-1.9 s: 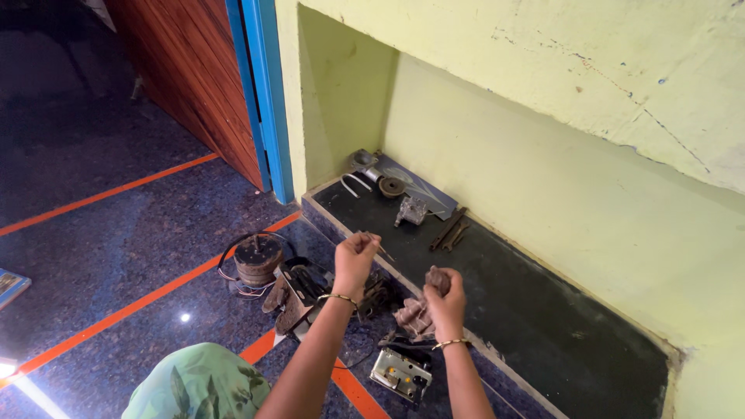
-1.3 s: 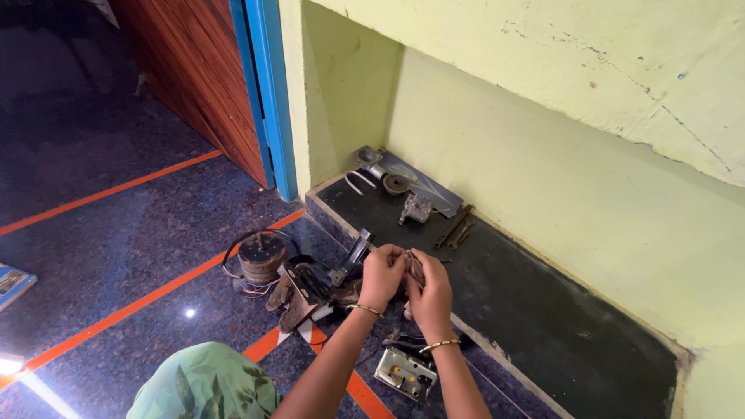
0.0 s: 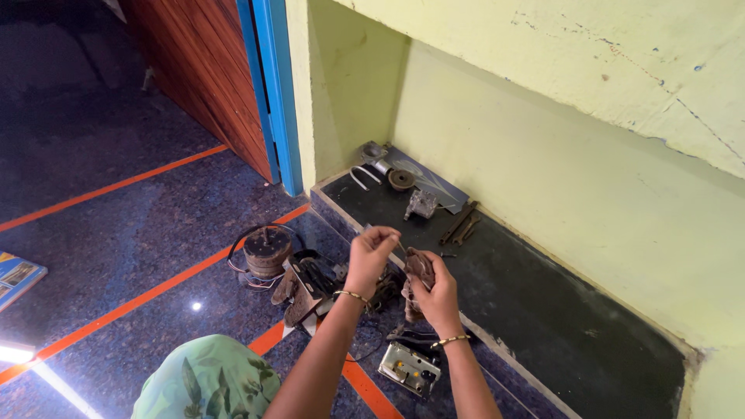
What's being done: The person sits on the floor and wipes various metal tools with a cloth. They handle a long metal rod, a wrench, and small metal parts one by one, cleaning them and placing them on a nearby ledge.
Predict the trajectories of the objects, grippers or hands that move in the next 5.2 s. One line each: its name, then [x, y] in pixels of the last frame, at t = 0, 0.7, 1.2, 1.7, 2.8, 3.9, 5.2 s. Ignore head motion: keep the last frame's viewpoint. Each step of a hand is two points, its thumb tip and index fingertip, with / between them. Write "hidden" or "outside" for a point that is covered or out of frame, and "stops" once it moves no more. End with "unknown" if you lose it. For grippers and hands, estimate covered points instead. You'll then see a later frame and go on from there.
brown checked cloth: [417, 279] [424, 287] [417, 275] [413, 300] [436, 300] [432, 300] [424, 319]
thin long metal bolt: [402, 246] [409, 254] hidden hidden [433, 272] [432, 269] [424, 248]
left hand: [395, 236]/[397, 235] [399, 247]/[399, 244] [407, 252]/[413, 245] [412, 247]/[414, 241] [425, 281]/[421, 271] [427, 280]/[433, 281] [425, 264]/[423, 260]
right hand: [412, 274]/[419, 255] [421, 280]/[426, 260] [417, 267]/[423, 244] [416, 272]/[421, 260] [446, 260]/[446, 260] [444, 263]/[442, 258] [427, 275]/[426, 277]

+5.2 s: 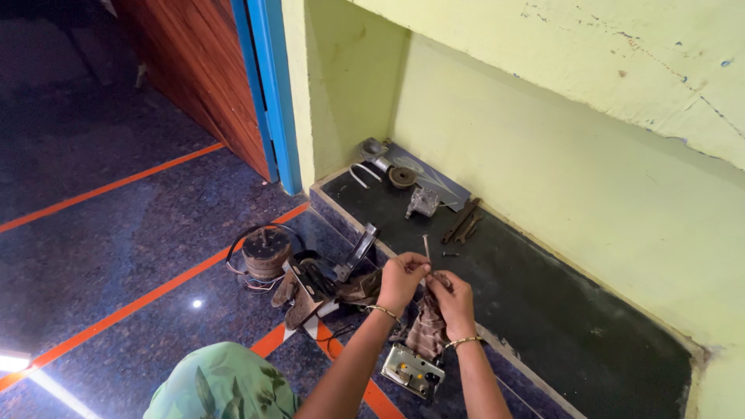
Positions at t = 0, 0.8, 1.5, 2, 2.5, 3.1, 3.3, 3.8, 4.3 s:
brown checked cloth: [427, 322] [477, 298] [459, 245] [416, 279] [433, 290] [434, 286] [435, 282] [452, 277] [462, 271]
thin long metal bolt: [427, 251] [496, 253] [464, 262] [432, 271] stops
left hand: [427, 266]/[425, 262] [414, 269]/[414, 267] [406, 247]/[411, 241] [410, 236]/[412, 234] [426, 270]/[431, 264] [432, 274]/[429, 270] [429, 271]/[426, 263] [428, 268]/[430, 260] [426, 261]/[428, 255]
right hand: [430, 277]/[428, 279] [491, 260]/[495, 263] [479, 227]/[484, 218] [418, 263]/[422, 247] [437, 267]/[446, 257] [440, 260]/[448, 250] [443, 258]/[452, 248] [469, 250]/[479, 240] [482, 246]/[492, 235]

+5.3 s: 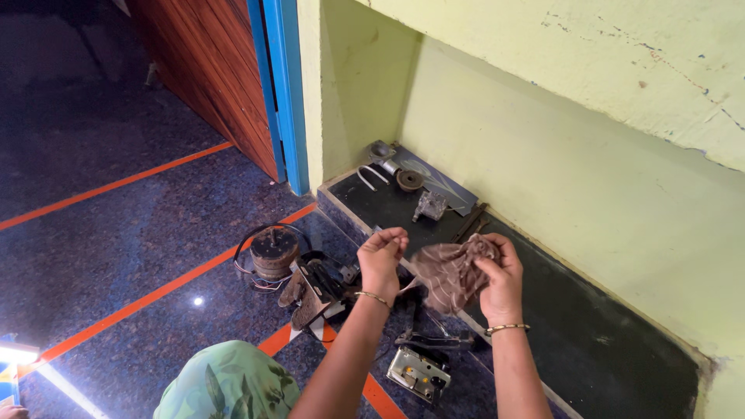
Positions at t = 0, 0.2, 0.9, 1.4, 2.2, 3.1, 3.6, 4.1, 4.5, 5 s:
brown checked cloth: [454, 271] [465, 273] [473, 278] [476, 275] [487, 284] [444, 282] [452, 250] [449, 280] [448, 298] [501, 321]
thin long metal bolt: hidden hidden hidden hidden hidden hidden hidden hidden [440, 255] [453, 266]
left hand: [400, 239]/[403, 233] [408, 258]/[409, 251] [384, 400]/[382, 395] [387, 417]/[386, 413] [398, 413]/[400, 410] [439, 234]/[441, 240] [432, 238]/[431, 232] [441, 253]/[444, 248] [430, 233]/[436, 235] [448, 245]/[452, 246]
right hand: [478, 258]/[484, 238] [484, 256]/[491, 240] [491, 255]/[499, 244] [495, 254]/[504, 245] [504, 261]/[514, 253] [453, 252]/[449, 248] [446, 253]/[459, 234] [446, 263]/[457, 257] [448, 280]/[457, 273] [515, 284]/[522, 283]

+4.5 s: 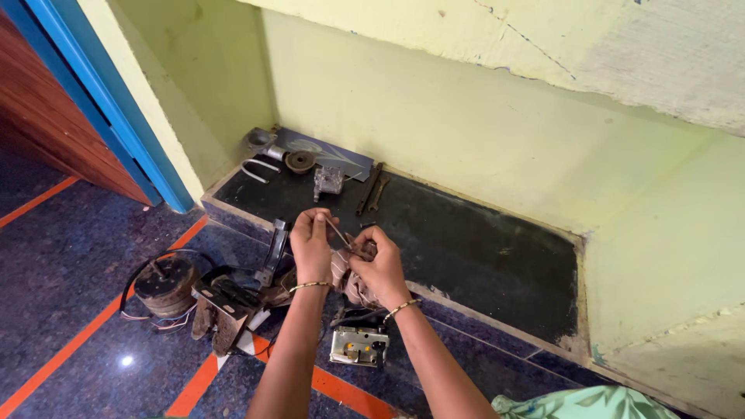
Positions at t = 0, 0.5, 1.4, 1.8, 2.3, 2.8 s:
brown checked cloth: [356, 274] [419, 272] [341, 217] [299, 218] [302, 222] [305, 222]
thin long metal bolt: [338, 233] [356, 239] [363, 232] [380, 235] [389, 211] hidden
left hand: [323, 213]/[329, 214] [345, 219]/[351, 218] [350, 217]/[352, 209] [299, 213]/[300, 204] [302, 217]/[302, 211] [304, 216]/[304, 210]
right hand: [352, 256]/[358, 246] [421, 234]/[429, 231] [365, 238]/[362, 237] [380, 232]/[379, 230] [392, 202]/[393, 199] [364, 247]/[362, 245]

